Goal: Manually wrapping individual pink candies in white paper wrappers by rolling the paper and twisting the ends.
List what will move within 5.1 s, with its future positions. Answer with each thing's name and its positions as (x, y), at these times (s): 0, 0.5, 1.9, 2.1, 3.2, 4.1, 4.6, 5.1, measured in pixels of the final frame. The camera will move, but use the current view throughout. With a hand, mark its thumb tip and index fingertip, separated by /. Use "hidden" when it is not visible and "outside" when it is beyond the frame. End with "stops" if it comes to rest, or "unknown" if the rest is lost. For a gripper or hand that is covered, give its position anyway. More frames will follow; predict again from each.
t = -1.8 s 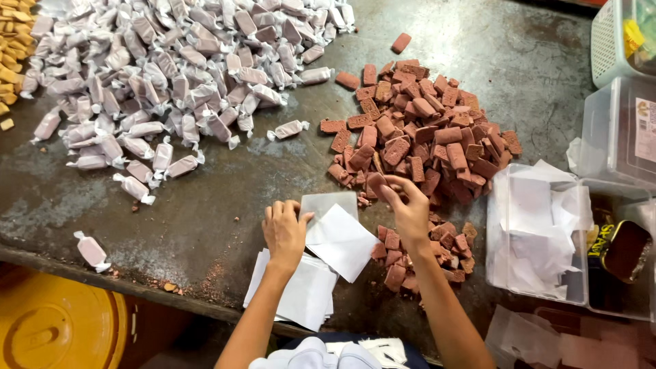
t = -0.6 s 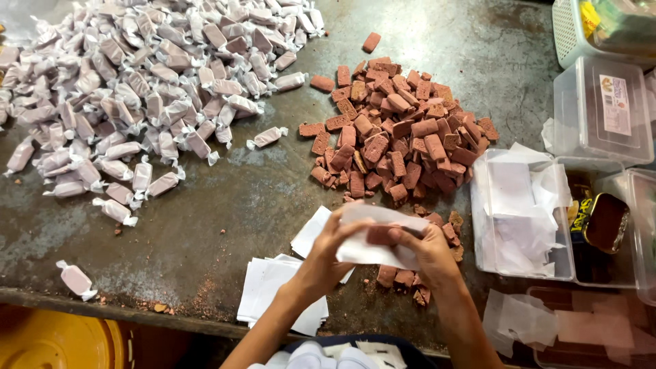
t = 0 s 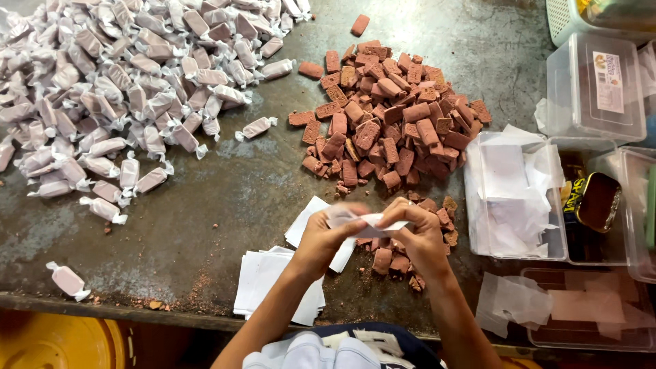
translucent white paper wrapper: (367, 222) (379, 238) hidden hidden hidden hidden hidden hidden
pink rectangular candy: (369, 224) (377, 239) hidden hidden hidden hidden hidden hidden
translucent white paper wrapper: (309, 223) (309, 223) (309, 223) (310, 231) (305, 216) (333, 210) (365, 227) (358, 230)
pink rectangular candy: hidden hidden (357, 184) (368, 188) (358, 196) (359, 220) (366, 226) (371, 230)
left hand: (368, 224)/(366, 212) (360, 237)/(364, 233) (306, 223)/(301, 227) (295, 221)/(298, 220) (280, 215)/(284, 211) (349, 228)/(333, 204) (362, 227)/(349, 203) (364, 227)/(348, 207)
right hand: (380, 231)/(379, 226) (382, 242)/(387, 240) (351, 188)/(355, 185) (363, 193)/(363, 180) (391, 229)/(390, 224) (356, 231)/(361, 210) (374, 232)/(378, 219) (376, 235)/(378, 225)

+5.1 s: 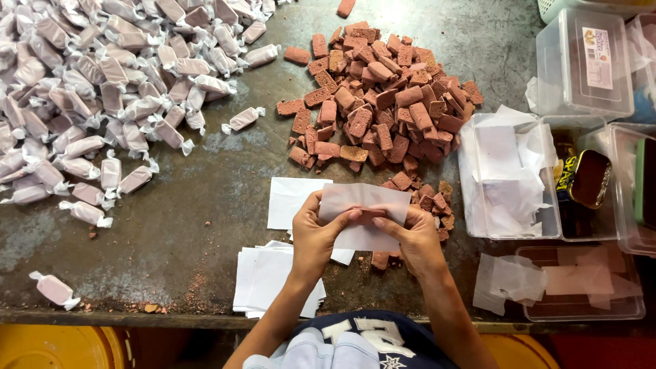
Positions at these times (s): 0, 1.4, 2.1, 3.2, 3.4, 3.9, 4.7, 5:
translucent white paper wrapper: (363, 216) (383, 230) (372, 231) hidden hidden hidden hidden hidden
pink rectangular candy: (367, 215) (379, 231) (373, 231) hidden hidden hidden hidden hidden
translucent white paper wrapper: (291, 202) (291, 202) (291, 202) (291, 202) (304, 204) (302, 208) (291, 202) (291, 202)
pink rectangular candy: hidden hidden hidden hidden hidden hidden (347, 179) (417, 196)
yellowish-brown candy piece: (354, 154) (354, 154) (354, 154) (350, 157) (374, 189) hidden hidden (380, 216)
left hand: (360, 213)/(343, 193) (386, 246)/(381, 225) (354, 222)/(352, 241) (285, 204)/(272, 206) (288, 204)/(275, 209) (289, 205)/(266, 186) (337, 179)/(336, 174) (309, 186)/(279, 162)
right hand: (372, 220)/(374, 210) (396, 228)/(393, 222) (392, 226)/(399, 234) (353, 169)/(357, 159) (369, 201)/(383, 195) (385, 205)/(387, 198) (349, 186)/(346, 178) (425, 200)/(421, 193)

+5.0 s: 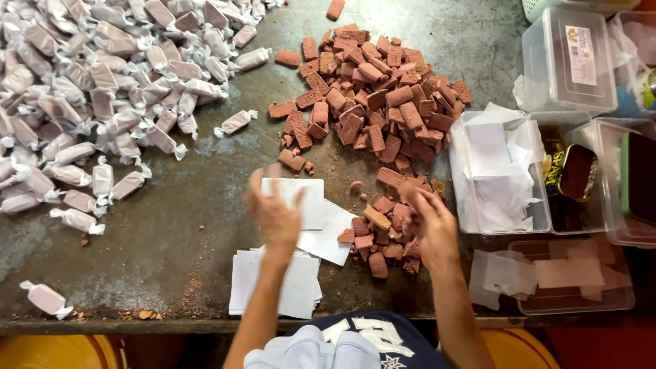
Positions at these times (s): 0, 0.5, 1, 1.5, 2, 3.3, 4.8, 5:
translucent white paper wrapper: (297, 202) (305, 214) (299, 204) (305, 206) (369, 231) (378, 242) (389, 237) (384, 236)
pink rectangular candy: (412, 196) (399, 222) (401, 222) (371, 226) (364, 226) (379, 233) (388, 239) (385, 237)
left hand: (304, 189)/(274, 166) (285, 201)/(293, 195) (292, 202)/(279, 183) (326, 212)/(319, 212) (360, 229)/(345, 221) (367, 236)/(369, 230) (371, 254)/(373, 228) (369, 250)/(372, 237)
right hand: (419, 199)/(415, 192) (407, 225)/(399, 217) (410, 225)/(403, 216) (375, 236)/(383, 203) (372, 232)/(380, 210) (388, 239)/(389, 220) (406, 228)/(415, 229) (407, 229)/(411, 234)

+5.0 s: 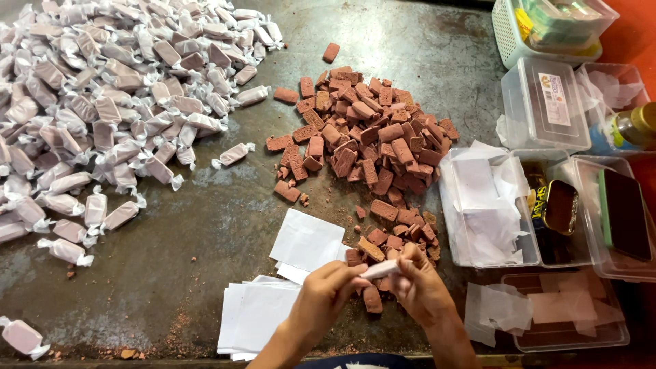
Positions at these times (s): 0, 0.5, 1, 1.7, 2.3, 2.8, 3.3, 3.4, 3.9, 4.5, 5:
translucent white paper wrapper: (380, 270) (380, 285) (370, 284) hidden hidden hidden hidden hidden hidden hidden hidden
pink rectangular candy: (380, 270) (380, 285) (370, 284) hidden hidden hidden hidden hidden hidden hidden hidden
translucent white paper wrapper: (308, 240) (308, 240) (308, 240) (308, 240) (297, 239) (300, 236) (300, 235) (300, 238) (302, 238) (289, 235) (320, 229)
left hand: (365, 283)/(368, 269) (359, 294)/(351, 310) (352, 288)/(348, 285) (274, 248)/(270, 235) (271, 234)/(273, 225) (277, 236)/(255, 211) (277, 232)/(266, 238) (280, 237)/(268, 241) (269, 240)/(266, 239) (259, 236)/(256, 230) (310, 217)/(300, 218)
right hand: (402, 261)/(405, 266) (393, 268)/(406, 272) (386, 281)/(399, 285) (399, 274)/(400, 264) (382, 232)/(393, 211) (385, 229)/(389, 213) (383, 225)/(388, 209) (385, 228)/(389, 213) (384, 229)/(389, 213) (384, 227)/(389, 212) (391, 219)/(392, 213)

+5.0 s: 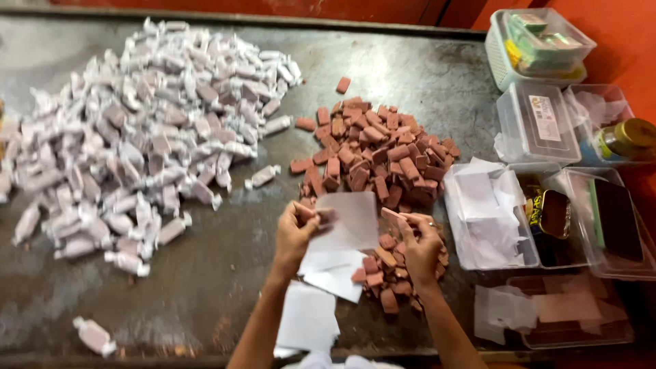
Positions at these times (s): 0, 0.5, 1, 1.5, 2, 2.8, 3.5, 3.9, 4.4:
translucent white paper wrapper: (343, 220) (370, 230) (375, 233) (372, 236) (373, 242) (385, 232) (387, 237) (371, 226) (374, 244)
pink rectangular candy: (395, 216) (372, 227) (378, 235) (375, 239) (372, 243) (383, 235) (376, 238) (369, 233) (375, 249)
left hand: (330, 218)/(322, 220) (361, 237)/(347, 197) (367, 238)/(352, 197) (370, 245)/(354, 205) (367, 247)/(362, 211) (379, 245)/(374, 200) (371, 232)/(362, 234) (361, 222)/(352, 225) (371, 251)/(372, 247)
right hand: (400, 221)/(401, 216) (391, 234)/(389, 231) (385, 240)/(387, 233) (388, 243)/(386, 234) (380, 250)/(380, 240) (391, 242)/(385, 233) (375, 261)/(386, 207) (377, 233)/(389, 238) (378, 259)/(381, 246)

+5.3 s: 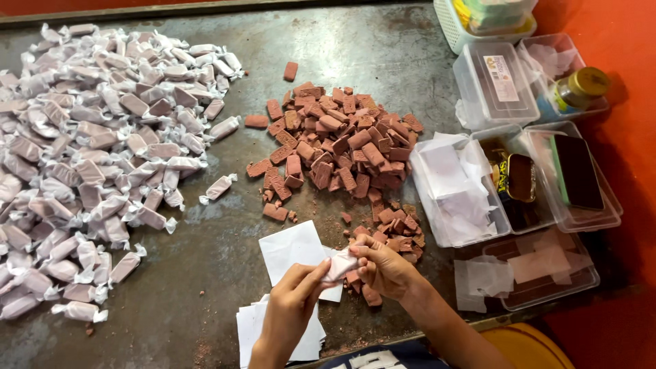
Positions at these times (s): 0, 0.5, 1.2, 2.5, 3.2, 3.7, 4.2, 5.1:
translucent white paper wrapper: (291, 249) (291, 249) (283, 251) (278, 252) (280, 254) (274, 250) (319, 251) (326, 267)
pink rectangular candy: hidden hidden hidden (367, 228) (308, 240) (315, 243) (328, 253) (328, 258)
left hand: (328, 282)/(328, 261) (324, 284)/(317, 283) (269, 252)/(258, 258) (256, 256)/(232, 239) (256, 255)/(254, 254) (268, 245)/(268, 246) (327, 261)/(316, 237) (319, 258)/(304, 230)
right hand: (352, 249)/(359, 249) (328, 250)/(336, 251) (349, 203)/(346, 192) (360, 235)/(360, 228) (316, 256)/(309, 255) (320, 255)/(319, 229) (334, 261)/(340, 229) (334, 260)/(332, 244)

